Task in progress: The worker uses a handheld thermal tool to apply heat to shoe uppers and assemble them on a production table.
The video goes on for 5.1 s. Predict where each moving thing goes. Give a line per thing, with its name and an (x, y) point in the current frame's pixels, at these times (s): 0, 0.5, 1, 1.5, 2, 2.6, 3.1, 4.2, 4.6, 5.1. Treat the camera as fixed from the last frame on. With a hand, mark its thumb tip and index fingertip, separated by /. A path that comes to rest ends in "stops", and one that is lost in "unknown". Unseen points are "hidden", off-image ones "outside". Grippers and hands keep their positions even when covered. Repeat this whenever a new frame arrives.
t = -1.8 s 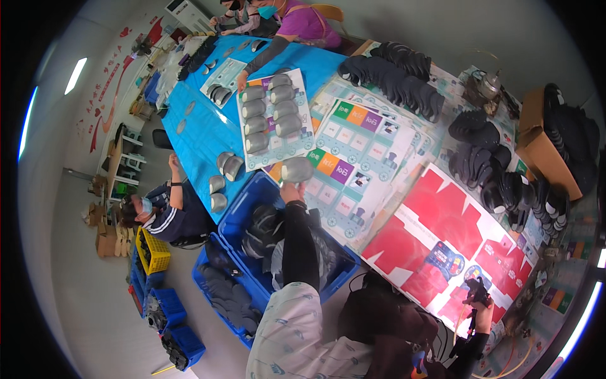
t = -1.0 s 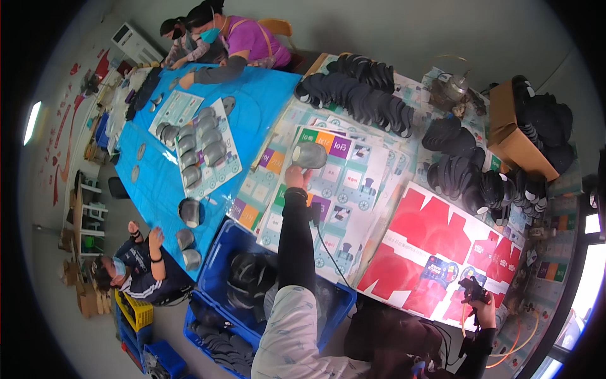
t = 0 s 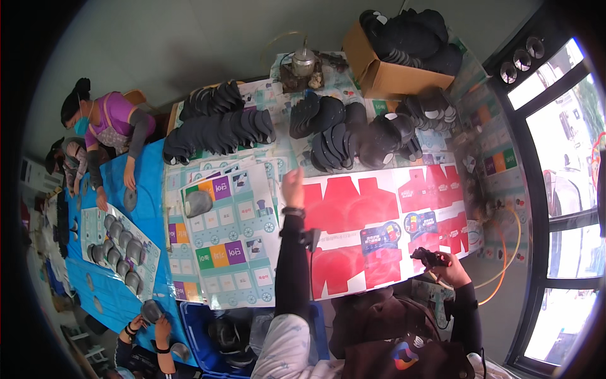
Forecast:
black spray gun with hoses: (431, 258) (449, 255) (453, 233) (443, 235) (450, 248) (426, 241) (422, 237) (422, 246) (425, 248) (427, 241)
curved black shoe piece with white patch: hidden (319, 163) (361, 271) (397, 284) (372, 259) (398, 240) (400, 239) (396, 240) (400, 240) (409, 238)
left hand: (302, 170)/(298, 172) (316, 168)/(314, 171) (329, 281)/(325, 271) (357, 292)/(363, 280) (360, 266)/(348, 272) (381, 245)/(370, 241) (381, 243)/(372, 243) (373, 243)/(367, 244) (377, 242)/(370, 243) (394, 242)/(385, 242)
right hand: (429, 268)/(427, 261) (452, 268)/(447, 256) (457, 243)/(451, 236) (448, 244)/(441, 240) (453, 259)/(447, 250) (432, 248)/(428, 244) (425, 240)/(423, 241) (427, 244)/(424, 242) (428, 253)/(423, 252) (432, 243)/(430, 243)

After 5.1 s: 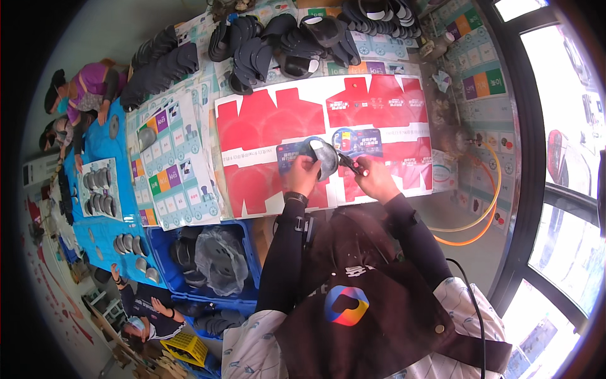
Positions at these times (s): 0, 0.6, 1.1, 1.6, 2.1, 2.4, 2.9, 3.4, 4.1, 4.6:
black spray gun with hoses: (351, 165) (339, 165) (336, 154) (330, 167) (341, 168) (338, 171) (387, 149) (359, 153) (361, 163) (381, 164)
curved black shoe piece with white patch: (321, 158) (316, 161) (313, 160) (312, 160) (312, 160) (312, 160) (226, 137) (155, 158) (149, 157) (149, 157)
curved black shoe piece with white patch: hidden hidden hidden hidden hidden hidden hidden hidden (264, 85) (247, 118)
left hand: (320, 162)/(310, 161) (299, 164)/(294, 163) (285, 163)/(289, 165) (281, 165)/(284, 167) (291, 162)/(290, 167) (294, 165)/(291, 168) (222, 151)/(221, 152) (156, 170)/(155, 169) (248, 86)/(236, 89) (229, 126)/(223, 124)
right hand: (358, 169)/(358, 168) (342, 177)/(341, 170) (338, 163)/(335, 161) (340, 174)/(336, 170) (345, 172)/(343, 169) (346, 176)/(343, 175) (391, 161)/(384, 153) (362, 169)/(357, 157) (363, 182)/(359, 163) (384, 181)/(379, 165)

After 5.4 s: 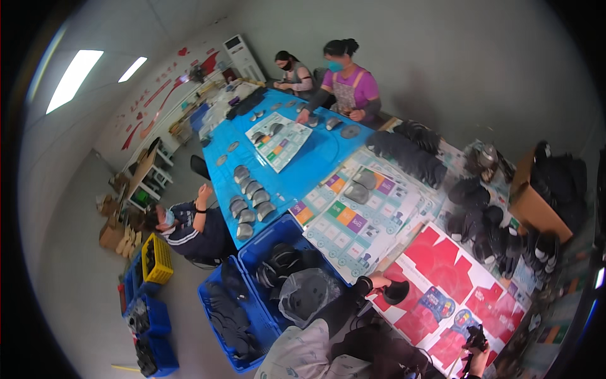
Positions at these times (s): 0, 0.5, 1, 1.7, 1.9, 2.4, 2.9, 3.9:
black spray gun with hoses: (475, 339) (471, 314) (468, 325) (451, 357) (450, 358) (459, 337) (461, 336) (461, 317)
curved black shoe piece with white patch: (396, 292) (317, 195) (290, 171) stops
curved black shoe piece with white patch: hidden hidden hidden (451, 216) (450, 216) (415, 277) (429, 312) (438, 309)
left hand: (391, 284)/(388, 285) (308, 203)/(303, 205) (351, 228)/(355, 221) (445, 216)/(457, 201) (440, 219)/(448, 207) (409, 277)/(403, 266) (421, 311)/(418, 303) (428, 305)/(426, 299)
right hand: (473, 348)/(475, 338) (469, 327)/(469, 317) (463, 336)/(465, 323) (445, 364)/(450, 360) (444, 365)/(449, 360) (453, 346)/(458, 338) (456, 345)/(458, 341) (460, 321)/(459, 322)

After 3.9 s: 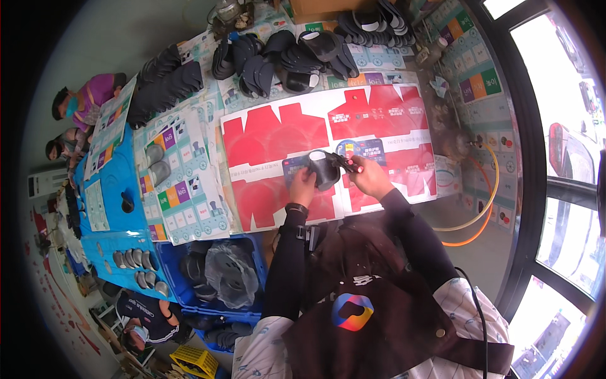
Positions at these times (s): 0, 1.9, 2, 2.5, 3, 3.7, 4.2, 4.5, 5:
black spray gun with hoses: (347, 164) (350, 185) (353, 172) (349, 183) (339, 168) (337, 166) (337, 169) (341, 181) (370, 158)
curved black shoe piece with white patch: (324, 170) (325, 169) (324, 169) (325, 169) (324, 168) (319, 168) (319, 168) (321, 168) (286, 171)
left hand: (312, 173)/(307, 169) (312, 174)/(305, 170) (314, 173)/(306, 169) (315, 170)/(306, 168) (300, 165)/(302, 171) (277, 171)/(281, 177) (288, 173)/(290, 176) (298, 175)/(298, 177) (276, 172)/(273, 172)
right hand: (350, 169)/(351, 169) (355, 187)/(354, 186) (357, 176)/(357, 175) (353, 194)/(351, 190) (342, 175)/(342, 172) (340, 175)/(340, 171) (342, 179)/(339, 173) (346, 184)/(347, 186) (375, 170)/(369, 164)

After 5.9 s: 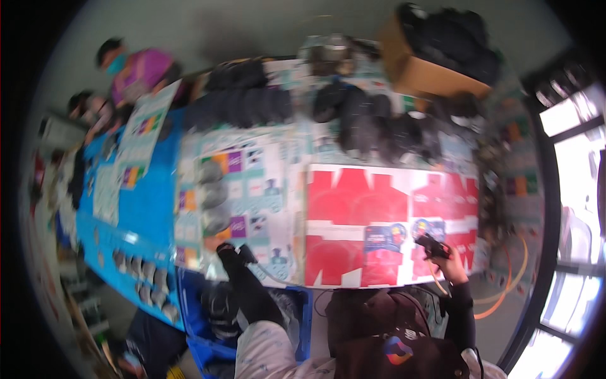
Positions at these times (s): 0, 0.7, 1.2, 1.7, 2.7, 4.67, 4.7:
black spray gun with hoses: (433, 247) (448, 264) (449, 265) (454, 262) (435, 248) (435, 258) (437, 256)
curved black shoe piece with white patch: hidden (347, 147) (372, 246) (402, 255) (414, 247) stops
left hand: (206, 226)/(205, 223) (337, 160)/(330, 157) (353, 239)/(346, 227) (380, 258)/(371, 247) (394, 247)/(385, 241) stops
right hand: (434, 260)/(430, 250) (449, 279)/(447, 266) (448, 278)/(447, 264) (455, 275)/(453, 262) (438, 252)/(435, 253) (440, 263)/(435, 260) (442, 260)/(438, 257)

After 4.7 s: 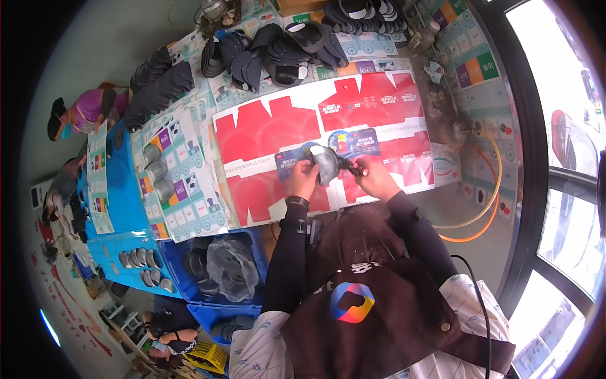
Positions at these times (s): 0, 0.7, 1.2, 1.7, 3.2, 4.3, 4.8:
black spray gun with hoses: (351, 167) (342, 174) (333, 163) (328, 164) (361, 152) (334, 169) (365, 191)
curved black shoe piece with white patch: (324, 164) (318, 164) (316, 165) (314, 165) (305, 169) (163, 212) (166, 211)
left hand: (316, 165)/(309, 164) (304, 167)/(298, 165) (290, 160)/(295, 165) (278, 162)/(283, 169) (308, 164)/(301, 165) (182, 204)/(179, 203) (244, 76)/(244, 81)
right hand: (358, 171)/(356, 168) (345, 188)/(344, 184) (337, 168)/(336, 167) (332, 172)/(332, 172) (367, 165)/(365, 159) (339, 184)/(334, 169) (364, 206)/(363, 192)

